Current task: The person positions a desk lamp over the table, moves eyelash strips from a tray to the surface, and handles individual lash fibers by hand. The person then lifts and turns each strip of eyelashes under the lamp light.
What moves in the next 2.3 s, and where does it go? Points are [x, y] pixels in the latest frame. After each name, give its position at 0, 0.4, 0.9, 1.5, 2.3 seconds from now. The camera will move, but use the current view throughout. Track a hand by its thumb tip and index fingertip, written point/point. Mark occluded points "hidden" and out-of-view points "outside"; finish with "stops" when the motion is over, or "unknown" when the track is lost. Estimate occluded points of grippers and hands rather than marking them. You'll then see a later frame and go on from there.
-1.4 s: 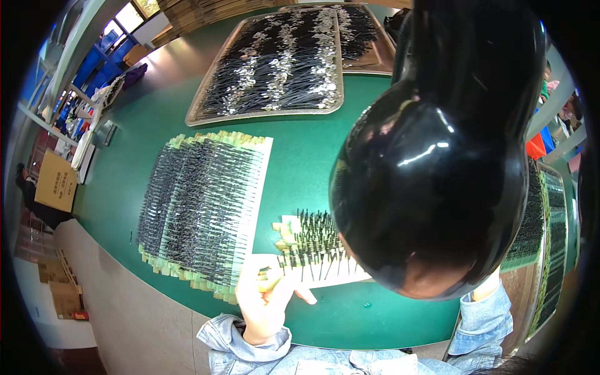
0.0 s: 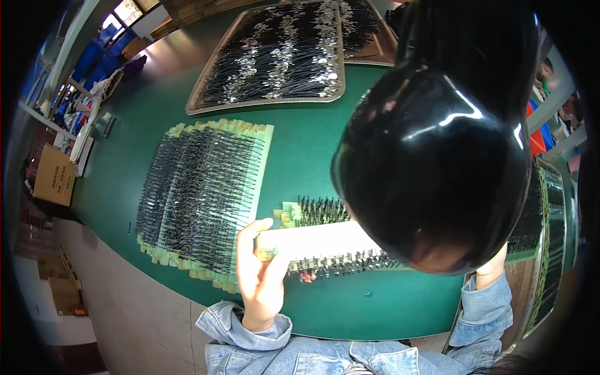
pale green strip with black lash fibers: [361, 241] [303, 246] [454, 233] [446, 242] [322, 256]
left hand: [286, 253]/[266, 219] [265, 249]/[249, 218] [236, 250]/[243, 224] [233, 248]/[241, 233] [274, 260]/[269, 243]
right hand: [494, 202]/[479, 182] [488, 205]/[475, 185] [487, 209]/[475, 194] [496, 233]/[472, 224] [485, 210]/[476, 201]

